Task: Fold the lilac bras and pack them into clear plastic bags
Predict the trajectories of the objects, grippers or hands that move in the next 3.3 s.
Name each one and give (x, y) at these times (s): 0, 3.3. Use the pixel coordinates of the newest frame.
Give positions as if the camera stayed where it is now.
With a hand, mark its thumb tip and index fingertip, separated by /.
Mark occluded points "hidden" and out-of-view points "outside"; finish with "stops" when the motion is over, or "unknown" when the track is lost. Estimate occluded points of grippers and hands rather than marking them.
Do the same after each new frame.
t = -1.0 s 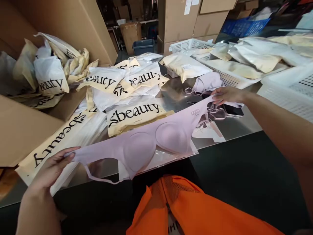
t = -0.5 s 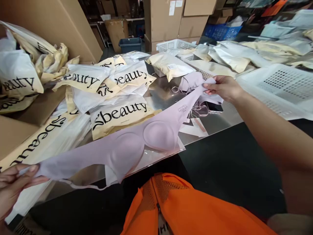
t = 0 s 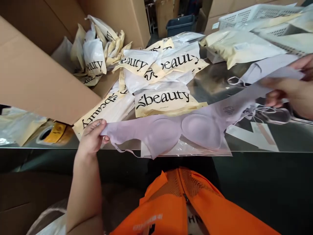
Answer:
clear and cream plastic bag: (188, 149) (195, 131)
left hand: (110, 121)/(107, 127) (194, 151)/(196, 144)

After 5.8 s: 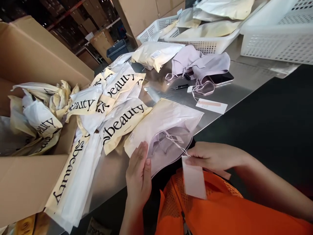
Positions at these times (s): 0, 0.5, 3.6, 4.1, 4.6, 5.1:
left hand: (148, 161)/(148, 144) (137, 181)/(144, 192) unknown
right hand: (183, 158)/(195, 166) (169, 139)/(171, 142) (181, 109)/(180, 104) (181, 108)/(181, 103) stops

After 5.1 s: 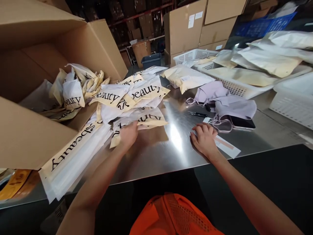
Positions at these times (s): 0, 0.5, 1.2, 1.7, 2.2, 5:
clear and cream plastic bag: (138, 123) (149, 146) (149, 147) (141, 134) (148, 140) hidden
left hand: (135, 125)/(136, 123) (144, 118)/(142, 117) (182, 169)/(184, 188) (110, 147)/(109, 156) unknown
right hand: (192, 132)/(193, 130) (198, 139)/(196, 138) (180, 166)/(186, 179) (171, 114)/(179, 119) (184, 114)/(192, 119) (175, 142)/(168, 136)

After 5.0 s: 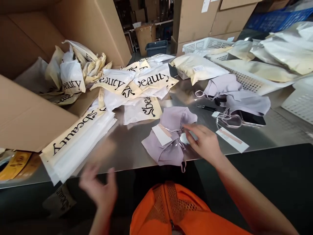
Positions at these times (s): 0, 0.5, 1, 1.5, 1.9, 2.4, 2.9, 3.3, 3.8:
lilac bra: (169, 137) (171, 144) (180, 140) (177, 142) (176, 140) stops
clear plastic bra cup insert: hidden hidden (193, 141) (187, 139) (174, 161) (169, 169) (166, 168) (172, 164) (173, 157)
left hand: (131, 162)/(122, 155) (143, 151)/(148, 149) (168, 151)/(166, 141) (120, 143)/(117, 141) (153, 164)/(156, 151) (153, 163)/(148, 157) (146, 163)/(139, 162) (154, 165)/(150, 158) (151, 156)/(146, 146)
right hand: (187, 134)/(179, 127) (181, 133)/(185, 134) (222, 135)/(238, 127) (223, 137)/(225, 135) (198, 161)/(199, 155) (187, 160)/(186, 153) (185, 163)/(185, 157) (193, 155)/(197, 154) (195, 151)/(198, 146)

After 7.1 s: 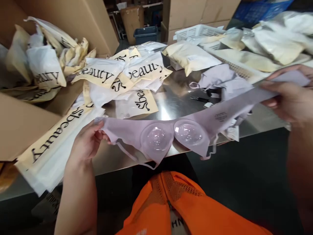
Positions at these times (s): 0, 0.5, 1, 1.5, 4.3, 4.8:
lilac bra: (173, 134) (185, 138) (175, 134) (177, 134) (190, 134) (184, 152)
clear plastic bra cup insert: (173, 136) (190, 136) hidden hidden hidden hidden
clear and cream plastic bag: (56, 149) (56, 149) (56, 149) (56, 149) (49, 145) (123, 142)
left hand: (105, 123)/(104, 130) (179, 112)/(178, 122) (149, 126)/(151, 121) (170, 148)/(174, 137) (86, 121)/(81, 121) (149, 133)/(147, 137)
right hand: (260, 80)/(260, 76) (206, 102)/(204, 93) (185, 167)/(178, 155) (177, 138)/(174, 141) (186, 133)/(186, 132) (181, 146)/(175, 145)

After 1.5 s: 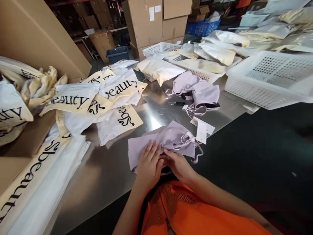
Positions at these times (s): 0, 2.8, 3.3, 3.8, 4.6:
lilac bra: (162, 144) (175, 138) (172, 159) (173, 158) (186, 136)
clear and cream plastic bag: (42, 183) (3, 212) (105, 172) (130, 155) (136, 153)
left hand: (160, 160)/(162, 147) (63, 156)/(56, 157) (137, 149)/(135, 154) (158, 166)/(158, 161) (126, 199)/(137, 187)
right hand: (164, 148)/(162, 151) (172, 139)/(173, 138) (168, 155)/(164, 154) (171, 151)/(170, 150) (181, 135)/(181, 135)

